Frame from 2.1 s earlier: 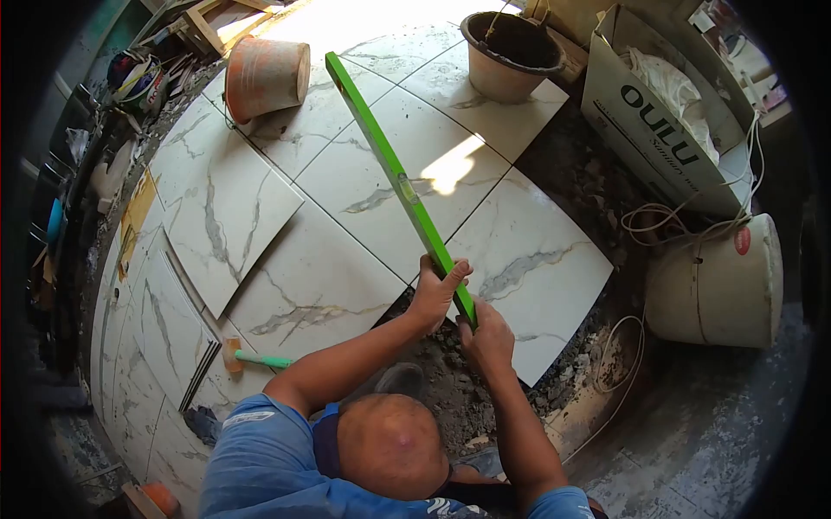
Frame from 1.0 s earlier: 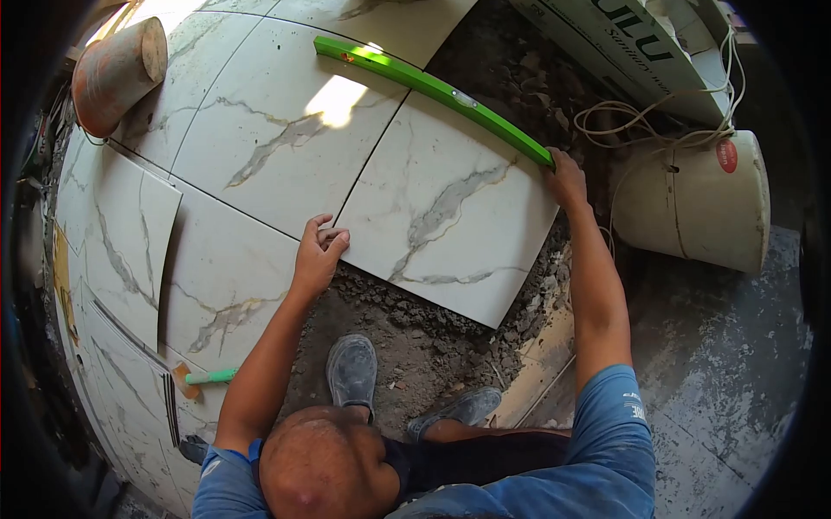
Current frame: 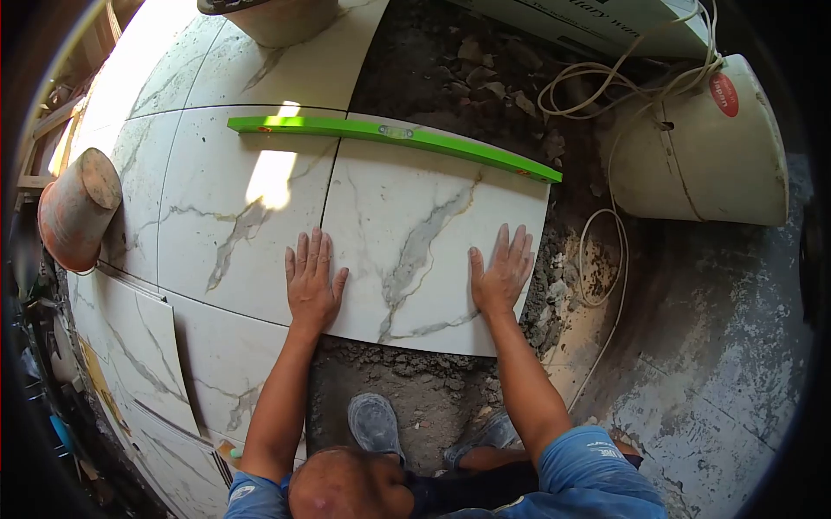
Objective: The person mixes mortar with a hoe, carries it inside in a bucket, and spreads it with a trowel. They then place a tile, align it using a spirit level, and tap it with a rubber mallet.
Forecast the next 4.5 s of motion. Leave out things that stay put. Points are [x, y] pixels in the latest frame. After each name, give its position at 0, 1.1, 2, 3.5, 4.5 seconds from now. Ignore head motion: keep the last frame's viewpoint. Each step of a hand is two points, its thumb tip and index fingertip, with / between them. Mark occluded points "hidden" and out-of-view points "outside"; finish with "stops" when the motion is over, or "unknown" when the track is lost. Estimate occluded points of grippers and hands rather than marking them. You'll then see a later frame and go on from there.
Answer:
green spirit level: [396, 134] [396, 134] [396, 134] [396, 134] [262, 396]
left hand: [343, 269]/[326, 236] [342, 266]/[329, 233] [373, 244]/[336, 196] [365, 246]/[325, 206] [257, 436]/[264, 448]

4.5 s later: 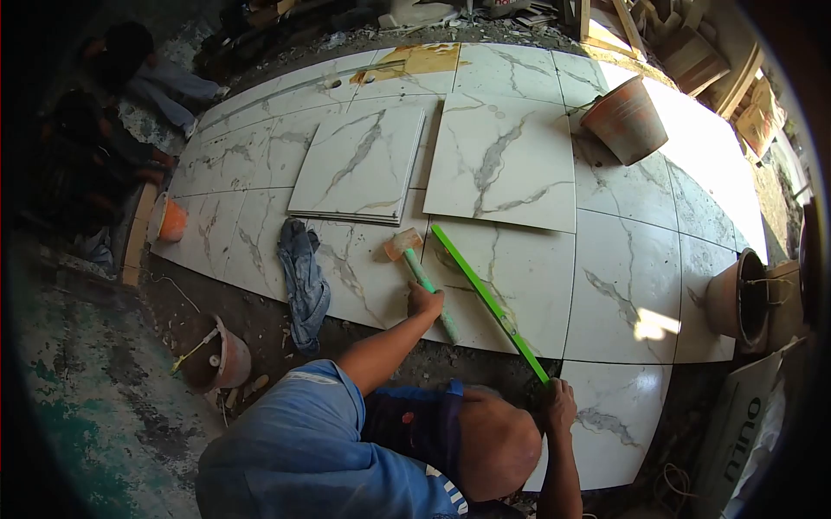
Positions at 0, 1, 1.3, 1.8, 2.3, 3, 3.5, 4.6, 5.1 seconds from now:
green spirit level: [493, 308] [436, 313] [440, 302] stops
rubber mallet with green handle: [421, 275] [503, 269] [576, 304] [618, 442] [612, 445] [612, 471] [579, 490] [599, 432] [569, 438]
left hand: [441, 290]/[417, 289] [500, 283]/[493, 265] [570, 310]/[567, 298] [585, 427]/[602, 405] [586, 406]/[609, 375] [627, 403]/[650, 376] [607, 393]/[647, 376] [604, 360]/[642, 378] [605, 360]/[643, 377]
right hand: [547, 390]/[552, 383] [481, 342]/[483, 339] [538, 350]/[536, 341] [578, 449]/[573, 452] [580, 450]/[573, 451] [571, 479]/[574, 487] [543, 494]/[549, 502] [557, 440]/[559, 442] [529, 449]/[526, 451]

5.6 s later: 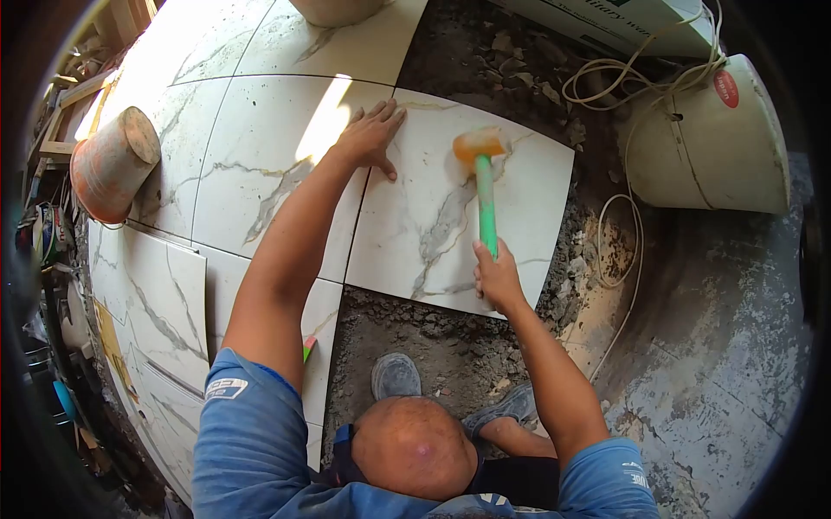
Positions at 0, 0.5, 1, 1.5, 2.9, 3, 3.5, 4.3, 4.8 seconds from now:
rubber mallet with green handle: [486, 201] [524, 236] [568, 239] [553, 277] [496, 300] [475, 312] [522, 194] [566, 112] [574, 119]
left hand: [387, 175]/[403, 109] [382, 180]/[398, 118] [437, 126]/[419, 86] unknown
right hand: [481, 240]/[482, 248] [513, 274]/[509, 283] [556, 270]/[551, 278] [537, 315]/[534, 321] [470, 350]/[472, 356] [470, 354]/[472, 360] [515, 246]/[516, 245] [595, 123]/[594, 114] [600, 136]/[600, 130]

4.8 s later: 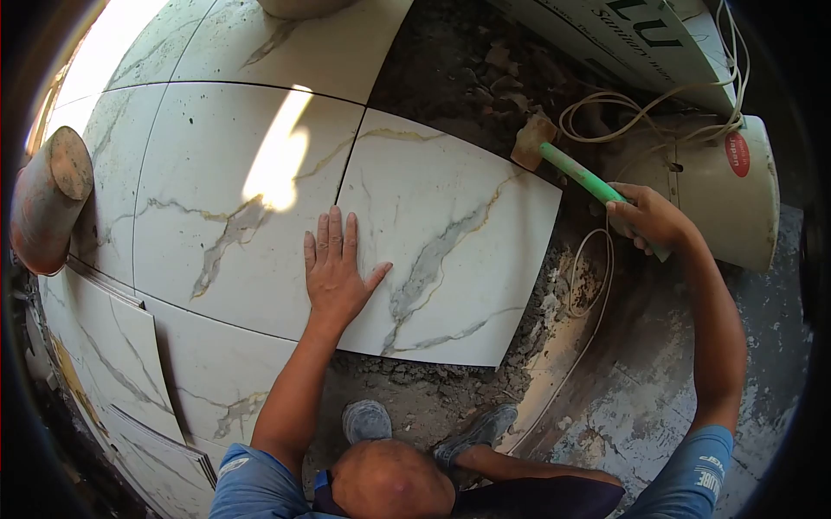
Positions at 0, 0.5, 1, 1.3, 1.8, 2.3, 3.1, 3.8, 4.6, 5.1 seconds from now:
rubber mallet with green handle: [583, 176] [593, 172] [493, 331] [462, 371] [501, 255] [533, 128] [569, 151] [562, 200] [572, 155] [591, 184]
right hand: [612, 207]/[608, 191] [615, 219]/[612, 197] [500, 369]/[510, 340] [492, 398]/[499, 372] [538, 257]/[537, 218] [568, 154]/[561, 131] [609, 186]/[602, 159] [597, 215]/[590, 187] [600, 186]/[591, 167] [604, 201]/[597, 177]

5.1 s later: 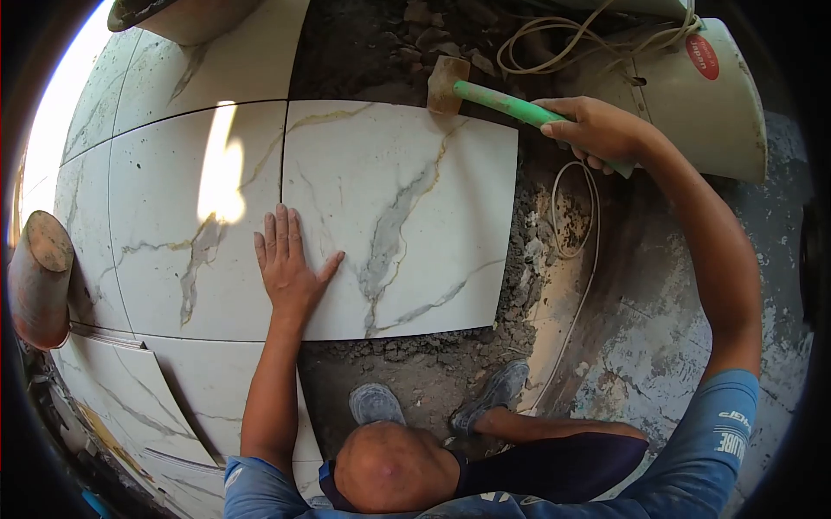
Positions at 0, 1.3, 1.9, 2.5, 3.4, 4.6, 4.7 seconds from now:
green spirit level: [279, 455] [279, 455] [279, 455] [289, 457] [351, 351] [342, 343] [338, 344]
rubber mallet with green handle: [513, 108] [468, 335] [432, 375] [433, 405] stops
left hand: [336, 254]/[291, 210] [363, 317]/[297, 299] [339, 345]/[297, 326] [303, 440]/[296, 440] [192, 345]/[179, 336] [184, 336]/[185, 329] [183, 337]/[182, 328]
right hand: [550, 127]/[540, 104] [467, 375]/[478, 360] [471, 394]/[470, 377] [404, 415]/[397, 400] [486, 335]/[491, 316] [487, 330]/[502, 311] [484, 332]/[500, 313]

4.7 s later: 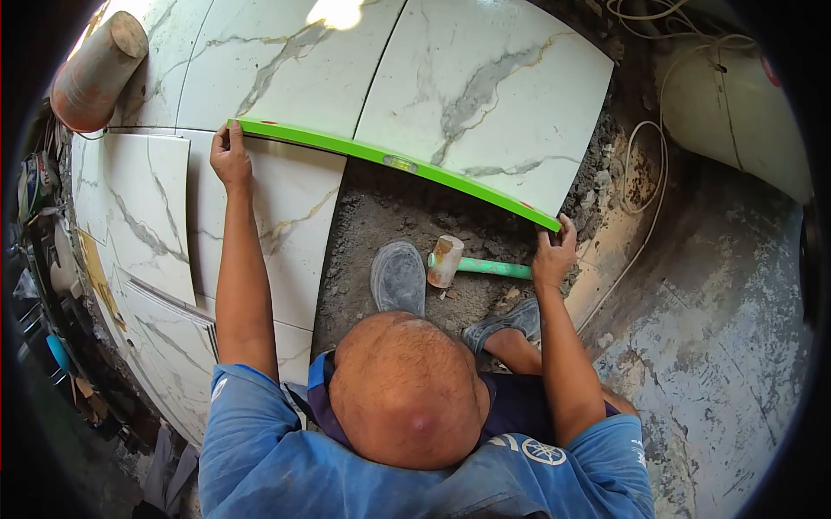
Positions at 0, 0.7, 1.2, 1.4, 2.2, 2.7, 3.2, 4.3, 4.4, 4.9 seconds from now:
green spirit level: [400, 163] [400, 163] [400, 164] [400, 163] [400, 164] [400, 164] [401, 164] outside stops
left hand: [233, 122]/[235, 120] [233, 123]/[234, 119] [233, 123]/[234, 119] [232, 123]/[234, 119] [230, 124]/[232, 118] [230, 124]/[231, 119] [234, 121]/[229, 116] [440, 34]/outside [454, 42]/[421, 5] unknown
right hand: [542, 226]/[562, 215] [543, 226]/[562, 215] [543, 227]/[562, 214] [543, 227]/[562, 214] [542, 225]/[563, 214] [543, 227]/[564, 213] [548, 225]/[567, 206] [592, 64]/[625, 55] [585, 78]/[618, 73] [577, 40]/[606, 23]

